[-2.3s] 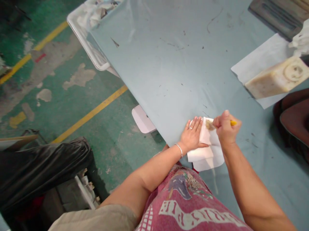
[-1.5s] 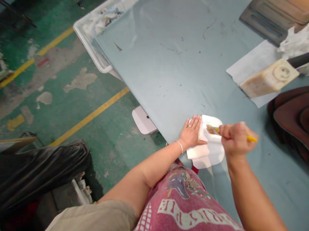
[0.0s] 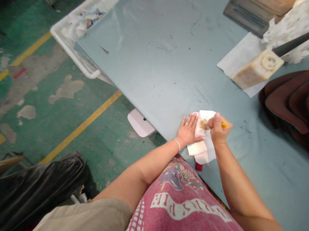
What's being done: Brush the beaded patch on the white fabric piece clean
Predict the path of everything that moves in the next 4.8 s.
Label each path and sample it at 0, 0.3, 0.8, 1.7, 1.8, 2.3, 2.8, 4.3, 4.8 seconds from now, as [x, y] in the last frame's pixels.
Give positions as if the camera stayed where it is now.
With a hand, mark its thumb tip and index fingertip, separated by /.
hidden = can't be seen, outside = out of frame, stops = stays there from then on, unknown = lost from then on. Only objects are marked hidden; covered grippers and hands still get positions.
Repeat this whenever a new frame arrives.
yellow-handled brush: [214, 124] [208, 119] [229, 110] [225, 111] [218, 113] [214, 124] [211, 135] [228, 113] [217, 119]
right hand: [224, 112]/[218, 126] [212, 106]/[209, 121] [212, 101]/[214, 116] [232, 97]/[229, 113] [233, 98]/[229, 114] unknown

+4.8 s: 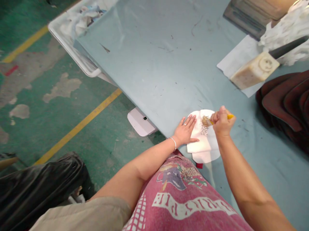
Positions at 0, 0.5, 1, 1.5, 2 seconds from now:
yellow-handled brush: [218, 119] [222, 114] [233, 128] [213, 123] [227, 110]
right hand: [227, 107]/[225, 121] [234, 100]/[227, 113] [236, 119]/[229, 131] [222, 111]/[220, 124] [225, 99]/[218, 113]

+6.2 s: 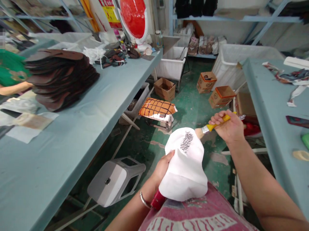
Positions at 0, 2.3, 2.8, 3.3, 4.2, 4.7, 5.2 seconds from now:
yellow-handled brush: [216, 123] [216, 130] [196, 145] [215, 129] [218, 136] [199, 157] [220, 137]
white fabric piece with beaded patch: [185, 164] [192, 176] [191, 175] [190, 175] [188, 182] [190, 183] [185, 185]
left hand: [178, 152]/[181, 155] [183, 160]/[186, 161] unknown
right hand: [226, 110]/[224, 118] [223, 117]/[219, 131] [211, 118]/[212, 131] [206, 119]/[211, 133] [213, 127]/[219, 140] [214, 135]/[218, 144] [217, 124]/[223, 135]

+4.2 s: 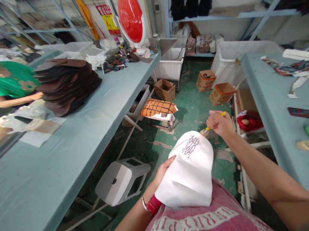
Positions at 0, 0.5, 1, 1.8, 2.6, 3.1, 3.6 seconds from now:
yellow-handled brush: [212, 124] [196, 145] [215, 126] [193, 133] [218, 115] [200, 128] [206, 120]
white fabric piece with beaded patch: [188, 170] [189, 170] [185, 173] [187, 164] [182, 163] [184, 164] [184, 169]
left hand: [179, 156]/[182, 159] [181, 157]/[183, 159] [176, 157]/[179, 160] [179, 150]/[182, 153] [170, 149]/[180, 153] [176, 150]/[181, 156] [172, 153]/[180, 154]
right hand: [207, 116]/[214, 128] [207, 122]/[213, 132] [211, 114]/[218, 125] [201, 109]/[204, 123] [239, 98]/[224, 102] [212, 105]/[214, 120] [203, 109]/[210, 121]

